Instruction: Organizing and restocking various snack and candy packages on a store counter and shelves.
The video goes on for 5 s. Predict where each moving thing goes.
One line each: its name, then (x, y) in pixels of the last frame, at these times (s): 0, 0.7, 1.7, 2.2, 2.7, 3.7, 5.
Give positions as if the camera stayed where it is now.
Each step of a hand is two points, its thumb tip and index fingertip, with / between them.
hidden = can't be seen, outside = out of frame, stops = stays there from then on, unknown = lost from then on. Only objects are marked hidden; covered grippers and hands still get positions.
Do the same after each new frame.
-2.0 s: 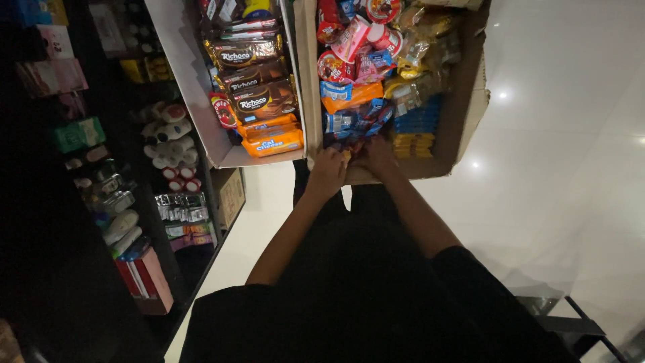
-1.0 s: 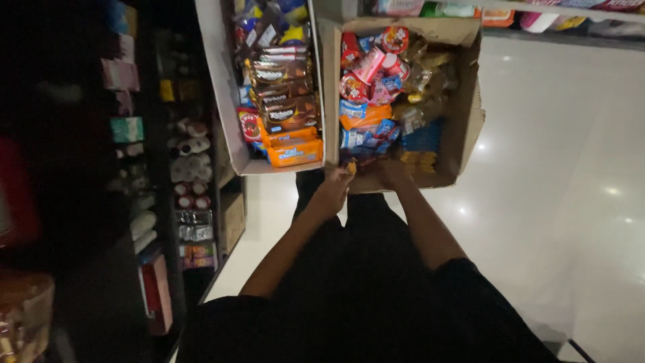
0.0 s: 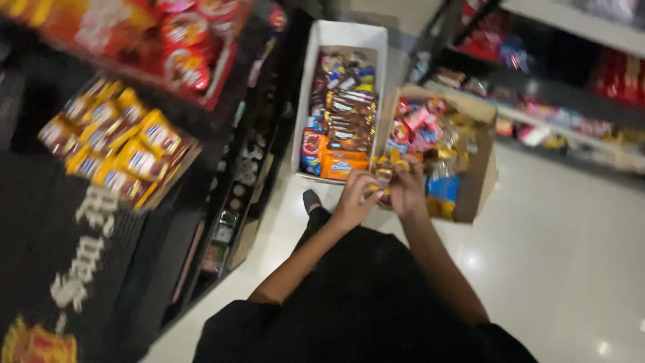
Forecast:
yellow snack packet: (376, 188) (106, 211) (18, 152) hidden hidden hidden hidden
small bunch of yellow snack packets: (393, 166) (232, 145) (79, 114) (52, 133) (68, 86) (44, 138) hidden
left hand: (381, 193)/(376, 184) (107, 222)/(70, 203) (10, 150)/outside (19, 153)/outside (7, 138)/outside (35, 155)/outside (45, 172)/(13, 165)
right hand: (398, 169)/(403, 158) (241, 156)/(246, 139) (108, 133)/(100, 120) (79, 156)/(72, 146) (84, 93)/(56, 69) (78, 140)/(63, 114) (98, 197)/(26, 146)

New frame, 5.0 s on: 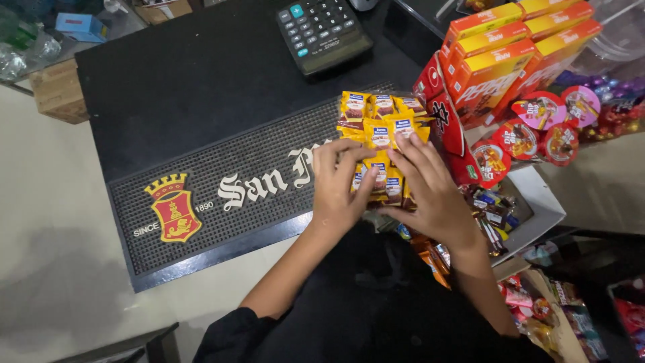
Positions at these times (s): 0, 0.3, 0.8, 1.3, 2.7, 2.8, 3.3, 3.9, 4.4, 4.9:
clear tray full of yellow snack packets: (383, 148) (383, 148) (383, 148) (383, 148) (383, 148) (383, 148) (383, 148) (385, 148) (384, 150) (382, 209)
left hand: (375, 168)/(371, 151) (374, 166)/(378, 141) (378, 170)/(375, 137) (396, 202)/(374, 160) (258, 326)/(214, 307) (260, 322)/(218, 301) (337, 259)/(309, 228) (365, 168)/(338, 134) (364, 177)/(347, 137) (358, 252)/(349, 196)
right hand: (377, 211)/(392, 149) (379, 205)/(396, 146) (376, 201)/(397, 143) (410, 193)/(411, 157) (263, 305)/(250, 287) (265, 301)/(252, 284) (350, 247)/(341, 230) (441, 192)/(454, 153) (431, 177)/(436, 138) (407, 267)/(432, 225)

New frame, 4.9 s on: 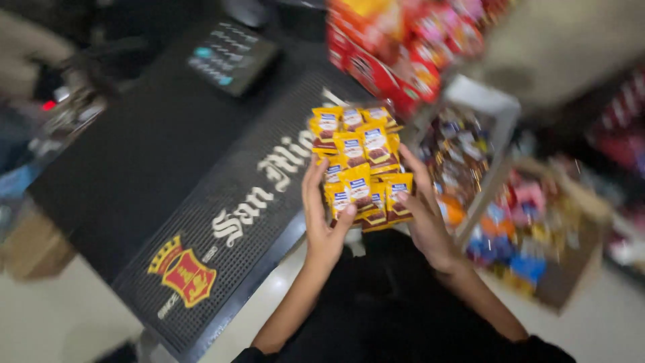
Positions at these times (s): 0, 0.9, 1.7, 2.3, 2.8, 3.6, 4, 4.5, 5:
clear tray full of yellow snack packets: (360, 166) outside outside outside outside outside outside outside outside
left hand: (355, 203)/(322, 162) outside outside outside outside outside outside outside outside
right hand: (403, 193)/(405, 151) outside outside outside outside outside outside outside outside

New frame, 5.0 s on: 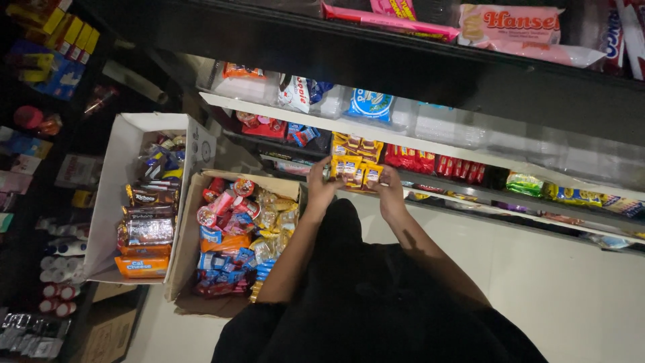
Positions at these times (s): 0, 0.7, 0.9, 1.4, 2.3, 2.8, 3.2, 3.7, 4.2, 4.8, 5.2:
clear tray full of yellow snack packets: (356, 162) (358, 146) (359, 145) (360, 148) (349, 141) stops
clear plastic tray: (304, 134) (304, 134) (304, 134) (304, 134) (304, 134) (304, 134) (298, 130) (285, 153) (257, 259) outside outside
blue and red candy packet: hidden hidden hidden hidden hidden hidden hidden hidden (228, 281) outside outside
blue and red candy packet: hidden hidden hidden hidden hidden hidden hidden hidden (232, 253) outside outside
blue and red candy packet: hidden hidden hidden hidden hidden hidden hidden hidden (245, 250) outside outside
left hand: (345, 181)/(330, 158) (346, 151)/(334, 130) (347, 151)/(336, 129) (349, 150)/(338, 129) (317, 218)/(313, 208) (281, 196)/(275, 185) (281, 187)/(273, 177) (277, 186)/(270, 185) (276, 288)/(253, 279) outside outside
right hand: (369, 184)/(377, 167) (371, 153)/(382, 137) (371, 152)/(380, 137) (371, 157)/(390, 141) (345, 212)/(341, 199) (300, 166)/(295, 151) (306, 157)/(305, 148) (310, 202)/(297, 181) (305, 274)/(282, 276) (175, 354)/(175, 340) outside

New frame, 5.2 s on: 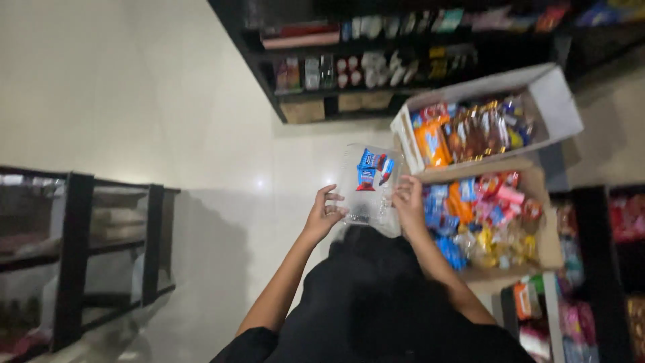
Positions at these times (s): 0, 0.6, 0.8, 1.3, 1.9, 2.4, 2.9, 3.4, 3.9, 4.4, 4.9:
clear plastic tray: (370, 186) outside outside outside stops
blue and red candy packet: (366, 179) outside outside outside outside outside outside outside outside outside outside
blue and red candy packet: (370, 160) outside outside outside outside outside outside stops
blue and red candy packet: (386, 169) outside outside outside outside outside outside outside outside outside outside
left hand: (343, 213)/(334, 186) (367, 2)/outside outside outside outside outside outside outside outside outside outside
right hand: (393, 194)/(403, 178) outside outside outside outside outside outside outside outside outside outside

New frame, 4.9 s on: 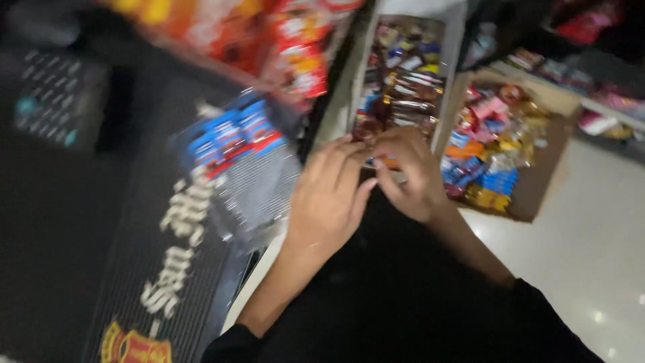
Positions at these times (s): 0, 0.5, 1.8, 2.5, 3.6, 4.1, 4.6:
bunch of blue and red candy packets: (462, 171) (462, 171) (469, 167) (506, 137) (126, 297) (116, 295) (101, 319)
left hand: (373, 183)/(367, 150) (462, 152)/(467, 142) (458, 166)/(457, 161) (495, 151)/(495, 119) (152, 299)/(99, 299) (168, 278)/(79, 288) (228, 263)/(144, 246)
right hand: (374, 165)/(373, 150) (510, 155)/(515, 146) (462, 180)/(478, 162) (503, 152)/(529, 133) (159, 280)/(117, 269) (161, 293)/(104, 265) (221, 238)/(180, 219)

